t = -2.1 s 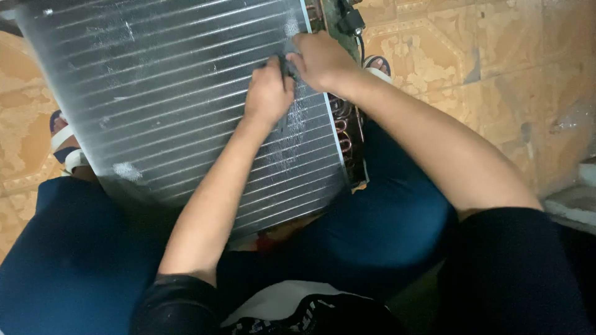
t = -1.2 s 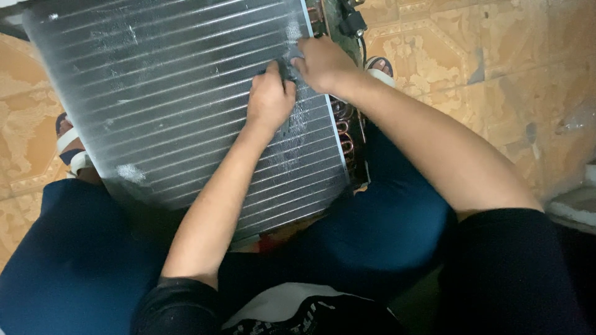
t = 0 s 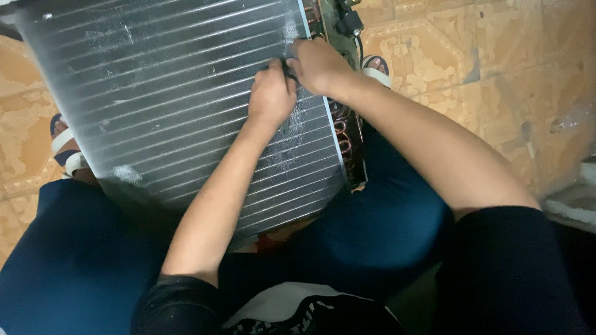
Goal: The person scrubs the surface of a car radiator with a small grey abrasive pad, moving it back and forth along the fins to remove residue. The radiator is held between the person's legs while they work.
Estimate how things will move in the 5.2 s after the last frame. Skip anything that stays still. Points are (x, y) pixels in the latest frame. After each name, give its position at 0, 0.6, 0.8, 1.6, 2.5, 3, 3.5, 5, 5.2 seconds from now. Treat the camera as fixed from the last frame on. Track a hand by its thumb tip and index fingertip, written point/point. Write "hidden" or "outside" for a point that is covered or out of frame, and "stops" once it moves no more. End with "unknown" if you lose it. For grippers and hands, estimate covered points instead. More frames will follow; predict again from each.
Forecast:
long grey flat tool with white label: (286, 75) (285, 75) (285, 76) (282, 98) (286, 99) (286, 101) (291, 87) stops
small grey scrubbing pad: (292, 58) (292, 54) (291, 54) (306, 48) (301, 57) (301, 58) (299, 57) (298, 65) (299, 65)
right hand: (296, 63)/(295, 57) (297, 59)/(301, 56) (295, 59)/(301, 61) (309, 52)/(311, 50) (303, 62)/(306, 54) (302, 63)/(305, 50) (302, 62)/(303, 47) (304, 69)/(306, 58) (304, 69)/(309, 71)

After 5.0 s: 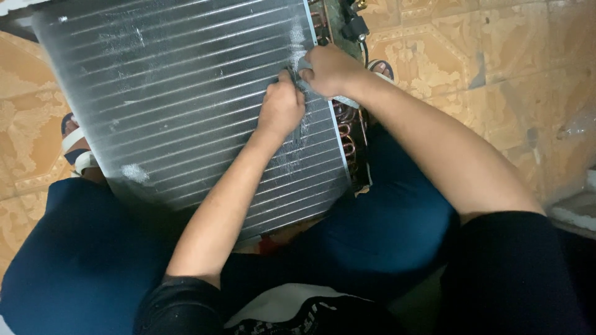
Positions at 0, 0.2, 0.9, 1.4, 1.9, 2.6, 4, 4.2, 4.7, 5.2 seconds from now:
right hand: (308, 73)/(310, 61) (308, 73)/(313, 74) (306, 67)/(308, 51) (304, 69)/(309, 70) (304, 71)/(311, 73) (306, 72)/(313, 73) (305, 67)/(307, 67) (306, 65)/(307, 60) stops

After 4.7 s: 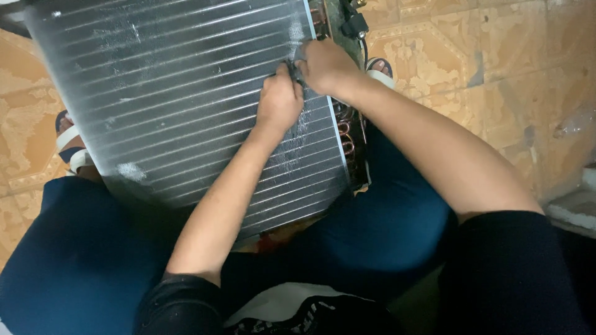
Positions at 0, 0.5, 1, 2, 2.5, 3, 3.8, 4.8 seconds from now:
long grey flat tool with white label: (293, 79) (292, 79) (292, 79) (293, 80) (293, 79) (292, 78) (290, 76) (288, 97)
small grey scrubbing pad: (300, 58) (298, 58) (299, 56) (300, 58) (302, 52) (298, 57) (298, 54) (308, 45)
right hand: (304, 64)/(304, 60) (303, 63)/(303, 56) (303, 60)/(306, 55) (304, 65)/(303, 61) (306, 56)/(308, 39) (302, 63)/(304, 53) (302, 58)/(305, 55) (311, 51)/(316, 46)

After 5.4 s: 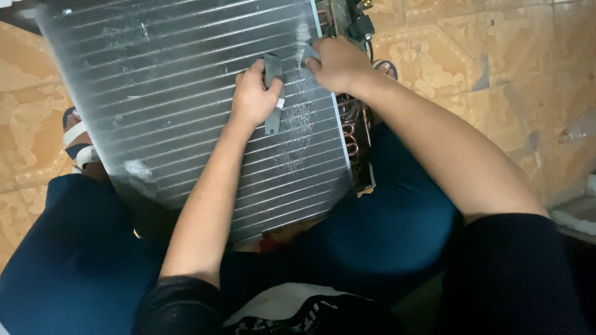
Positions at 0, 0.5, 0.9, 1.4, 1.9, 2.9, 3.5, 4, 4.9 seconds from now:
long grey flat tool with white label: (276, 94) (288, 99) (294, 102) (302, 93) stops
small grey scrubbing pad: (310, 56) (309, 61) (309, 62) (310, 62) (309, 62) (308, 64) (308, 66) stops
left hand: (273, 81)/(271, 76) (291, 87)/(284, 79) (296, 91)/(286, 75) (301, 95)/(291, 83) (300, 96)/(290, 81) (300, 96)/(289, 80) (297, 93)/(290, 80) (296, 95)/(291, 82) (298, 93)/(293, 86)
right hand: (314, 60)/(317, 54) (310, 68)/(315, 58) (311, 67)/(316, 60) (312, 68)/(314, 55) (311, 68)/(314, 53) (313, 71)/(315, 66) (313, 72)/(314, 59) (312, 72)/(316, 69) (309, 72)/(315, 74)

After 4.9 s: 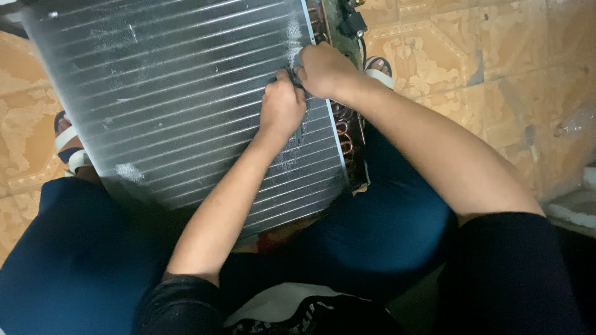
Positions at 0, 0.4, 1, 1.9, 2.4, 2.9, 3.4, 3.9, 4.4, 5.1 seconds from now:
right hand: (304, 71)/(310, 72) (302, 62)/(308, 60) (305, 67)/(310, 69) (303, 65)/(308, 64) (303, 67)/(311, 70) (303, 68)/(310, 71) (304, 59)/(307, 58) (303, 65)/(306, 60) stops

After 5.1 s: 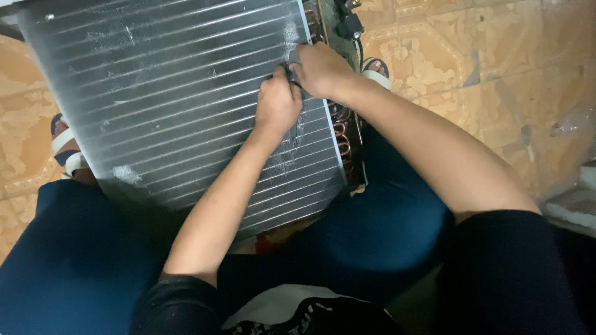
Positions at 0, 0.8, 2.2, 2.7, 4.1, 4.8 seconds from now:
long grey flat tool with white label: (290, 81) (292, 80) (290, 78) (290, 78) (251, 83) (253, 83)
small grey scrubbing pad: (293, 61) (296, 58) (296, 54) (297, 56) (310, 69) (314, 93)
left hand: (289, 88)/(284, 76) (291, 87)/(286, 79) (288, 84)/(284, 73) (289, 84)/(283, 72) (245, 67)/(244, 61) (246, 69)/(247, 65)
right hand: (299, 68)/(302, 65) (299, 64)/(302, 57) (299, 58)/(300, 51) (302, 60)/(302, 52) (309, 36)/(327, 72) (291, 84)/(328, 89)

